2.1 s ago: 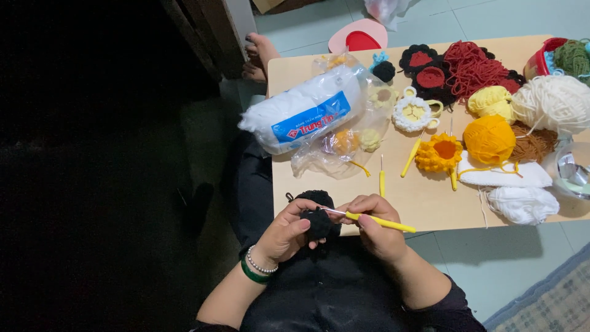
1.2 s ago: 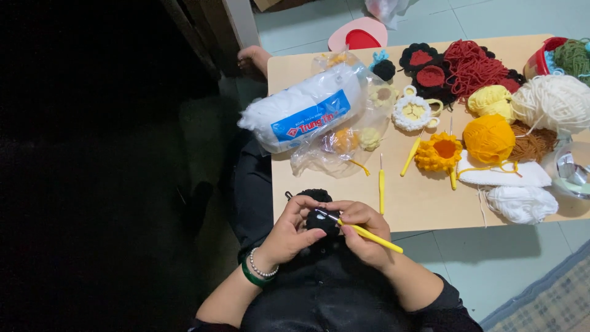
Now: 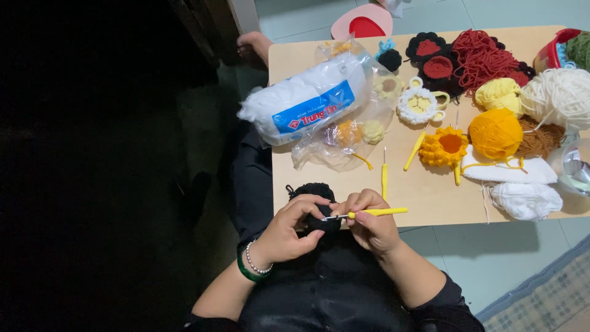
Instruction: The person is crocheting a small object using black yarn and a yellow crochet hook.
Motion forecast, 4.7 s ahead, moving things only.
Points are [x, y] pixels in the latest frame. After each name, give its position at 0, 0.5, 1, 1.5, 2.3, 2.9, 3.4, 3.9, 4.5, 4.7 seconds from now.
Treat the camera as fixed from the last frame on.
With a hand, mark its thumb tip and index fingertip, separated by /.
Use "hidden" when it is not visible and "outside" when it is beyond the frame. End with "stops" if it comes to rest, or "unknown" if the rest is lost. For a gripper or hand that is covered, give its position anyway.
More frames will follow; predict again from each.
yellow crochet hook: [366, 213] [372, 217] [371, 240] [357, 246] [361, 234] [362, 227] [366, 217] [368, 226] [366, 239] [364, 240]
small black crocheted piece: [322, 219] [322, 221] [320, 219] [317, 220] [317, 219] [315, 228] [316, 230] [316, 229] [317, 225] [317, 224]
right hand: [356, 214]/[358, 212] [357, 220]/[357, 221] [346, 234]/[346, 231] [342, 240]/[340, 238] [347, 236]/[350, 230] [353, 231]/[353, 226] [357, 218]/[357, 221] [353, 226]/[353, 227] [341, 234]/[342, 237] [341, 233]/[341, 234]

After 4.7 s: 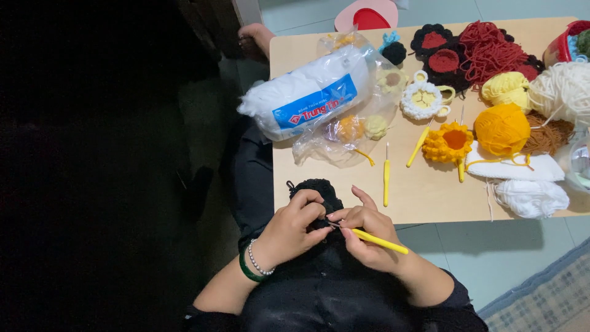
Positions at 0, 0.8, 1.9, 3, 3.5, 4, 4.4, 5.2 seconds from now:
yellow crochet hook: [367, 237] [363, 252] [362, 212] [360, 248] [358, 246] [359, 246] [359, 243] [357, 241]
left hand: [326, 228]/[319, 219] [327, 228]/[314, 218] [328, 236]/[314, 218] [328, 227]/[317, 209] [331, 228]/[325, 205] [318, 216]/[329, 196] [320, 218]/[314, 208] [336, 236]/[328, 190]
right hand: [344, 230]/[343, 231] [343, 237]/[345, 239] [349, 212]/[351, 211] [342, 234]/[344, 235] [342, 237]/[343, 237] [342, 238]/[346, 237] [343, 236]/[344, 235] [342, 237]/[342, 232]

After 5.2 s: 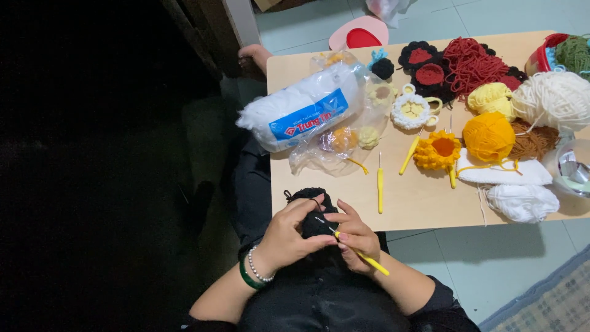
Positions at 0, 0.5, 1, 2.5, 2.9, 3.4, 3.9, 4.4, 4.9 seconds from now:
yellow crochet hook: [353, 247] [349, 240] [352, 237] [356, 258] [359, 242] [360, 242] [362, 253] [360, 258] [361, 252]
small black crocheted piece: [317, 225] [318, 218] [316, 221] [310, 224] [310, 224] [309, 229] [309, 238] [305, 244] [309, 231]
left hand: [332, 243]/[323, 198] [334, 229]/[314, 186] [322, 232]/[320, 192] [313, 233]/[323, 202] [312, 233]/[324, 206] [313, 237]/[327, 211] [304, 247]/[330, 225] [295, 247]/[334, 232] [313, 241]/[316, 222]
right hand: [339, 244]/[338, 239] [335, 234]/[333, 227] [341, 236]/[339, 230] [339, 248]/[338, 245] [347, 238]/[347, 236] [344, 239]/[344, 234] [343, 250]/[339, 250] [342, 254]/[338, 254] [346, 253]/[342, 249]

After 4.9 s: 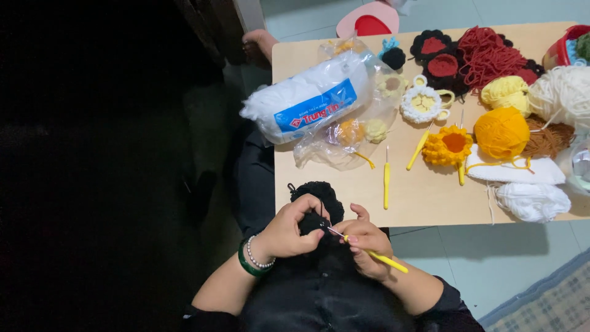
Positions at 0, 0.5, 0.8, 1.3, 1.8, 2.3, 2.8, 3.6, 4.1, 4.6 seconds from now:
yellow crochet hook: [366, 249] [362, 237] [364, 242] [366, 247] [367, 249] [366, 254] [369, 252] [366, 229] [363, 220] [369, 229]
left hand: [317, 236]/[320, 217] [322, 233]/[330, 200] [320, 237]/[331, 198] [316, 238]/[333, 202] [317, 240]/[335, 209] [305, 240]/[337, 223] [321, 232]/[329, 214] [331, 230]/[327, 220] [328, 229]/[333, 203] [325, 233]/[334, 205]
right hand: [350, 249]/[347, 245] [351, 236]/[347, 232] [354, 239]/[351, 235] [354, 244]/[348, 242] [351, 248]/[344, 246] [348, 254]/[343, 253] [351, 248]/[351, 248] [355, 227]/[349, 225] [358, 218]/[352, 216] [358, 228]/[353, 226]

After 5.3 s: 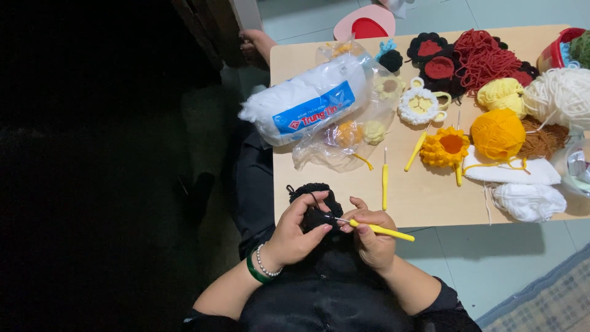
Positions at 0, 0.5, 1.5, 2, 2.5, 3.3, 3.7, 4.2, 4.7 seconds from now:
yellow crochet hook: [371, 227] [358, 216] [372, 229] [375, 237] [375, 233] [374, 233] [371, 218] [367, 216] [365, 221]
small black crocheted piece: [319, 220] [321, 218] [322, 222] [321, 224] [322, 224] [322, 222] [325, 221] [330, 215] [327, 208]
left hand: [331, 229]/[327, 194] [330, 226]/[307, 177] [329, 226]/[319, 184] [327, 229]/[325, 192] [326, 225]/[326, 193] [323, 222]/[321, 196] [326, 220]/[316, 180] [320, 211]/[314, 172] [339, 221]/[301, 173]
right hand: [359, 225]/[356, 221] [359, 212]/[351, 212] [355, 228]/[350, 223] [358, 236]/[352, 232] [355, 229]/[352, 225] [356, 230]/[351, 225] [358, 214]/[356, 214] [349, 208]/[348, 206] [346, 212]/[347, 209]

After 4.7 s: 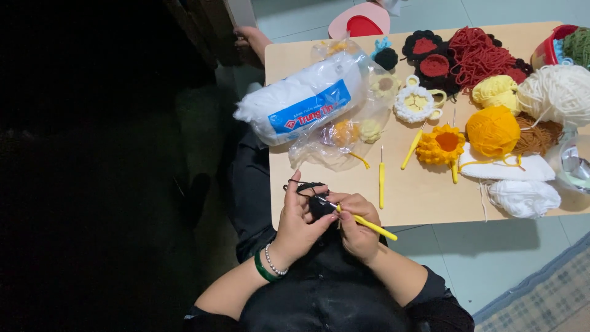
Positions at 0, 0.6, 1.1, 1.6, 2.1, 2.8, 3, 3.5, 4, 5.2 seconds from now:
yellow crochet hook: [360, 219] [368, 198] [374, 201] [375, 205] [370, 212] [371, 216] [372, 218] [372, 230] [363, 240] [361, 205]
small black crocheted piece: [322, 207] [330, 202] [335, 203] [338, 207] [325, 209] [322, 213] stops
left hand: [334, 220]/[296, 173] [316, 212]/[308, 192] [328, 207]/[318, 214] [319, 208]/[319, 210] [335, 218]/[322, 177] [333, 215]/[319, 186] [334, 216]/[318, 189] [326, 213]/[312, 189] [329, 215]/[313, 193] [328, 218]/[315, 191]
right hand: [341, 211]/[342, 207] [353, 193]/[353, 192] [353, 197]/[353, 196] [355, 199]/[354, 196] [350, 206]/[349, 202] [355, 212]/[354, 209] [358, 214]/[356, 210] [350, 224]/[349, 220] [345, 233]/[341, 227] [359, 202]/[354, 202]

